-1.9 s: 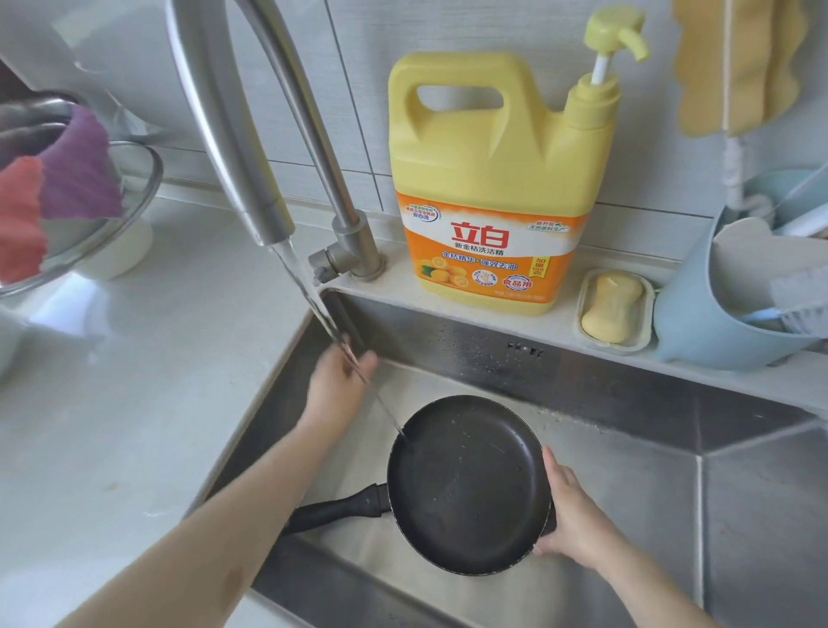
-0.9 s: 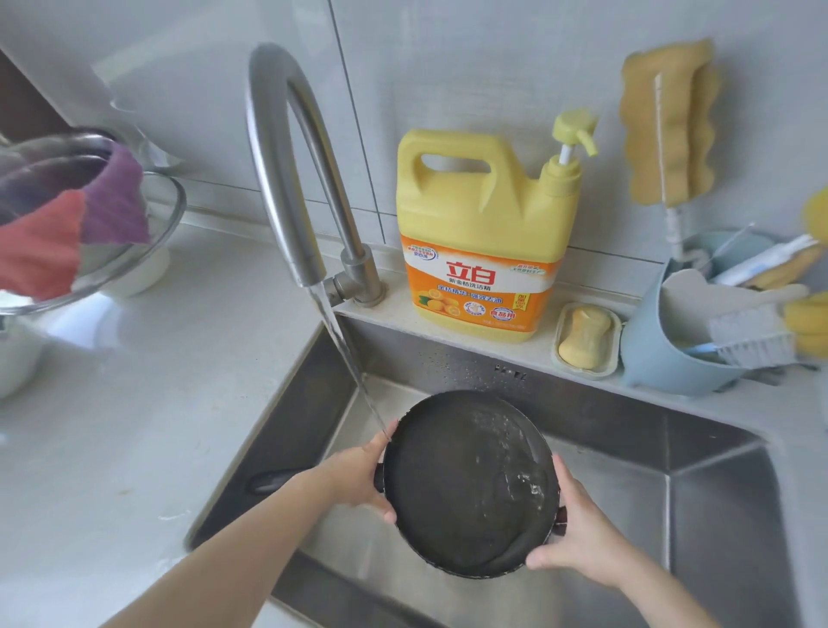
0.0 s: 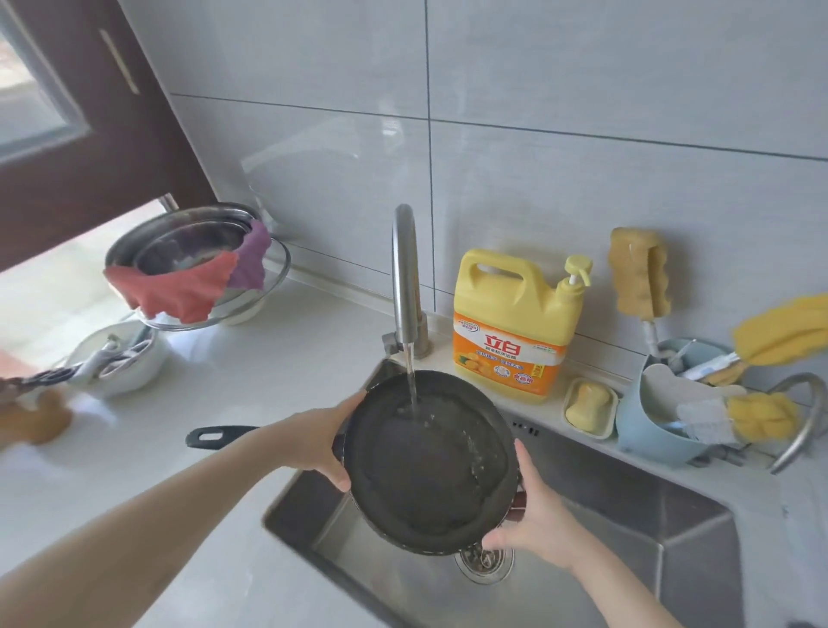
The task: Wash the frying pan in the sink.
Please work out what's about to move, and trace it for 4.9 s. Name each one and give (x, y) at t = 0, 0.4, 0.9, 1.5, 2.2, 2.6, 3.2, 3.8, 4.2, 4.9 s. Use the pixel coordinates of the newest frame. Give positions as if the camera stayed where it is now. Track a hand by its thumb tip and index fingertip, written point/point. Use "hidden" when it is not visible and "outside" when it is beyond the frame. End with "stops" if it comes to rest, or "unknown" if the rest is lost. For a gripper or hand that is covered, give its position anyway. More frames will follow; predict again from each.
black frying pan: (431, 462) (440, 419) (435, 453) (531, 425) (624, 383) (503, 476) (409, 445) (452, 477) (420, 450) (527, 419)
left hand: (348, 486)/(376, 391) (374, 475)/(370, 374) (353, 480)/(373, 382) (456, 464)/(430, 371) (501, 425)/(461, 334) (416, 509)/(431, 399) (324, 458)/(355, 349) (352, 503)/(400, 422) (336, 455)/(376, 355) (451, 465)/(428, 362)
right hand: (483, 550)/(510, 437) (498, 490)/(523, 361) (485, 544)/(520, 422) (581, 513)/(656, 419) (677, 478)/(794, 380) (571, 579)/(588, 426) (442, 556)/(507, 433) (524, 558)/(525, 430) (449, 566)/(512, 451) (593, 516)/(655, 404)

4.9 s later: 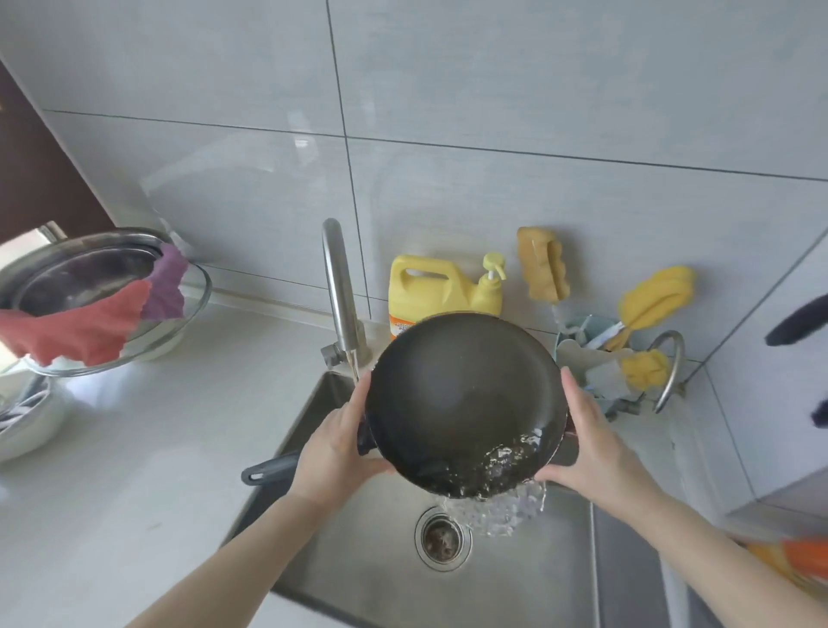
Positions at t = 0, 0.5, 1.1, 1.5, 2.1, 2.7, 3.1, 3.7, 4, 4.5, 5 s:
black frying pan: (466, 404) (545, 322) (456, 425) (361, 483) (399, 411) (378, 460) (432, 419) (526, 363) (533, 355) (414, 451) (336, 437)
left hand: (404, 460)/(370, 366) (425, 373)/(372, 314) (386, 476)/(373, 365) (255, 501)/(300, 431) (329, 469)/(315, 357) (296, 477)/(325, 378) (367, 467)/(349, 365) (429, 414)/(389, 341) (425, 405)/(377, 337) (349, 499)/(303, 434) (279, 495)/(226, 431)
right hand: (531, 478)/(565, 372) (599, 388)/(675, 318) (527, 507)/(536, 370) (438, 534)/(421, 456) (464, 484)/(478, 354) (443, 549)/(446, 432) (489, 494)/(513, 377) (585, 437)/(647, 346) (584, 422)/(636, 338) (482, 532)/(499, 418) (410, 496)/(411, 390)

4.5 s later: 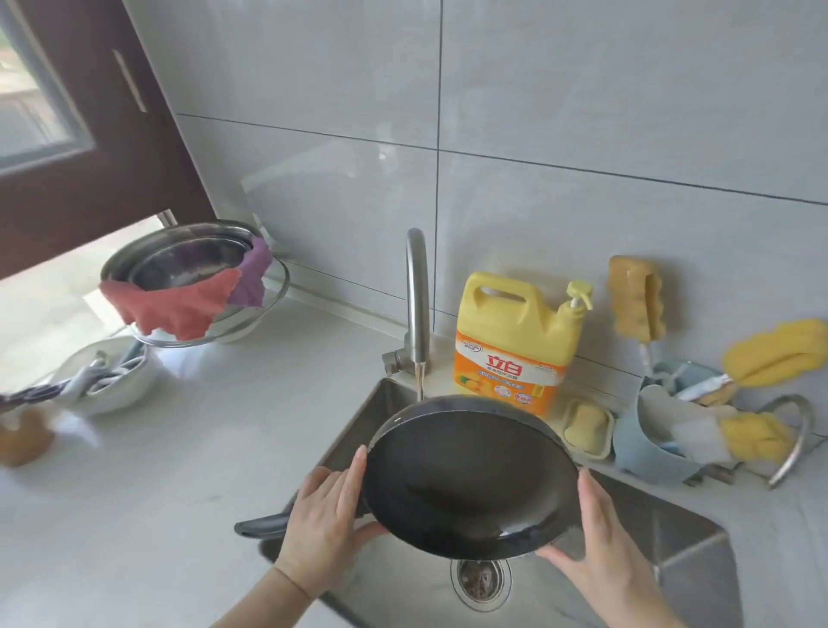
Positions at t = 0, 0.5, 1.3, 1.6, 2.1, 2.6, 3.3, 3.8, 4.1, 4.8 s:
black frying pan: (471, 478) (393, 447) (457, 442) (385, 443) (467, 443) (530, 456) (382, 446) (494, 451) (454, 450) (471, 447)
left hand: (399, 514)/(363, 439) (331, 495)/(291, 422) (394, 482)/(357, 413) (329, 485)/(286, 425) (401, 479)/(366, 408) (439, 493)/(409, 399) (324, 488)/(284, 415) (410, 452)/(366, 380) (381, 476)/(346, 399) (400, 464)/(364, 394)
right hand: (534, 583)/(569, 460) (459, 525)/(475, 413) (508, 489)/(551, 409) (456, 515)/(474, 406) (524, 487)/(562, 414) (576, 522)/(636, 431) (452, 519)/(472, 412) (550, 557)/(589, 428) (515, 543)/(543, 424) (526, 533)/(569, 421)

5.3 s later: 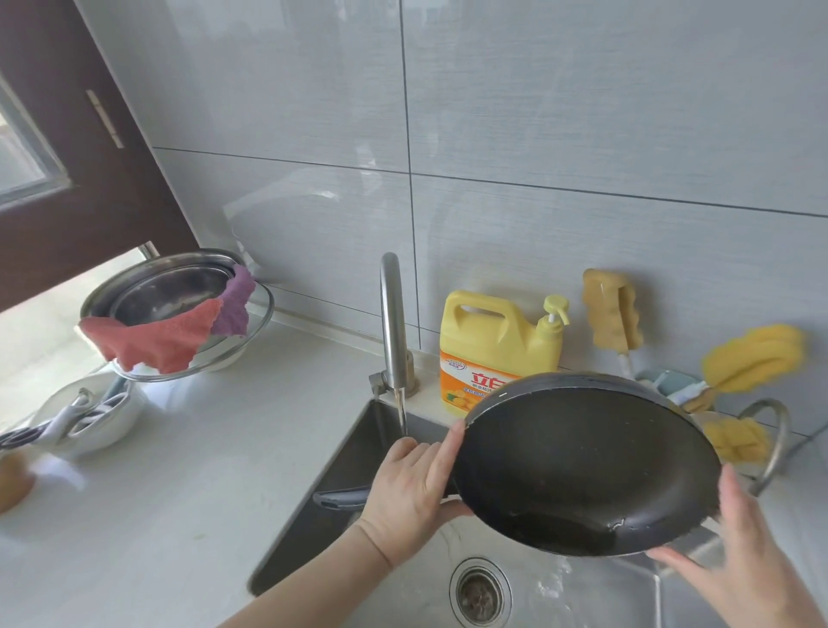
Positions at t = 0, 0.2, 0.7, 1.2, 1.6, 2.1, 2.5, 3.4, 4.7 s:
black frying pan: (586, 465) (577, 467) (415, 478) (368, 473) (480, 468) (410, 471) (376, 473) (536, 475) (434, 450)
left hand: (483, 491)/(447, 407) (472, 502)/(440, 412) (355, 527)/(310, 447) (312, 525)/(266, 449) (388, 476)/(342, 418) (340, 512)/(287, 433) (318, 520)/(274, 449) (461, 532)/(435, 420) (356, 493)/(360, 386)
right hand: (633, 522)/(698, 444) (623, 533)/(705, 436) (490, 553)/(505, 438) (446, 533)/(455, 423) (545, 506)/(574, 425) (481, 536)/(495, 424) (456, 525)/(465, 422) (604, 557)/(643, 432) (499, 538)/(517, 403)

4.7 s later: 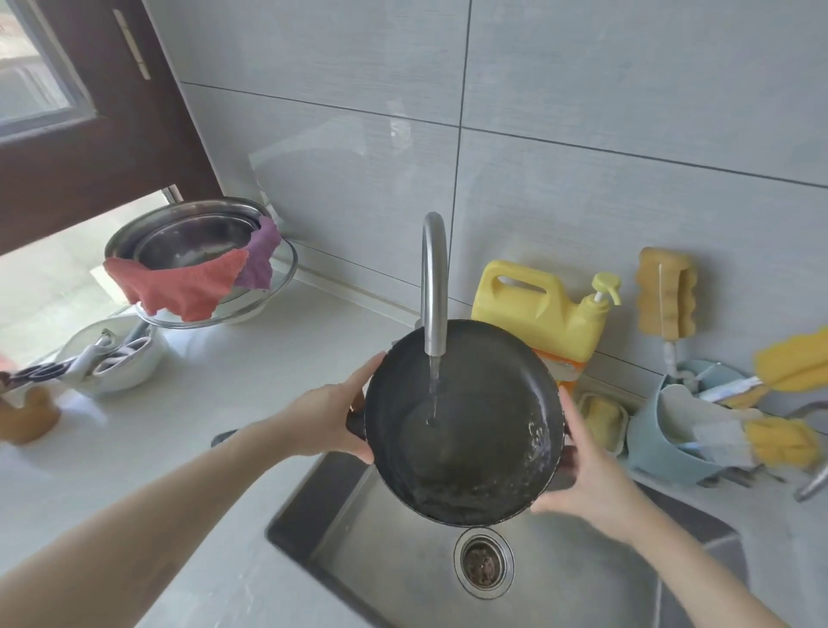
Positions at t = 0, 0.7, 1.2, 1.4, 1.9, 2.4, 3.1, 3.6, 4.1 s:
black frying pan: (463, 422) (467, 454) (587, 425) (629, 408) (769, 393) (637, 472) (532, 581) (520, 592) (524, 593)
left hand: (380, 457)/(390, 351) (388, 468)/(417, 365) (500, 456)/(467, 366) (515, 431)/(480, 351) (545, 389)/(498, 336) (529, 499)/(509, 391) (459, 588)/(485, 503) (454, 599)/(475, 512) (410, 453)/(404, 436)
right hand: (526, 514)/(555, 383) (520, 561)/(554, 435) (656, 518)/(741, 425) (709, 507)/(794, 410) outside (705, 592)/(795, 478) outside/(619, 575) outside/(602, 587) outside/(608, 577)

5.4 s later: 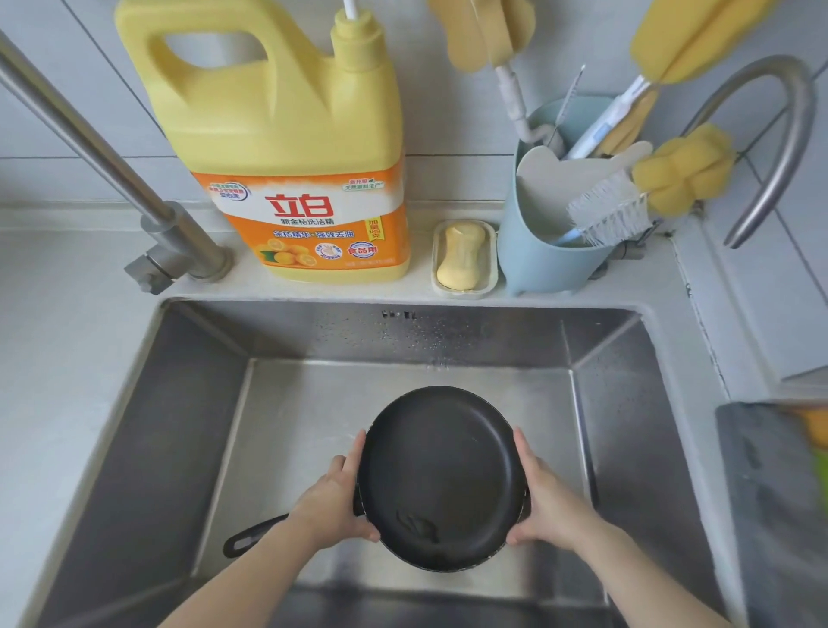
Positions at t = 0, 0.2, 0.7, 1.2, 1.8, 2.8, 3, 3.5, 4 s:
black frying pan: (441, 478) (439, 477) (426, 472) (500, 458) hidden hidden (684, 614) hidden hidden
left hand: (382, 538)/(360, 427) (379, 541)/(360, 427) (334, 543)/(331, 392) (339, 580)/(104, 366) unknown
right hand: (504, 547)/(519, 424) (502, 541)/(516, 423) (512, 564)/(531, 399) (656, 585)/outside unknown

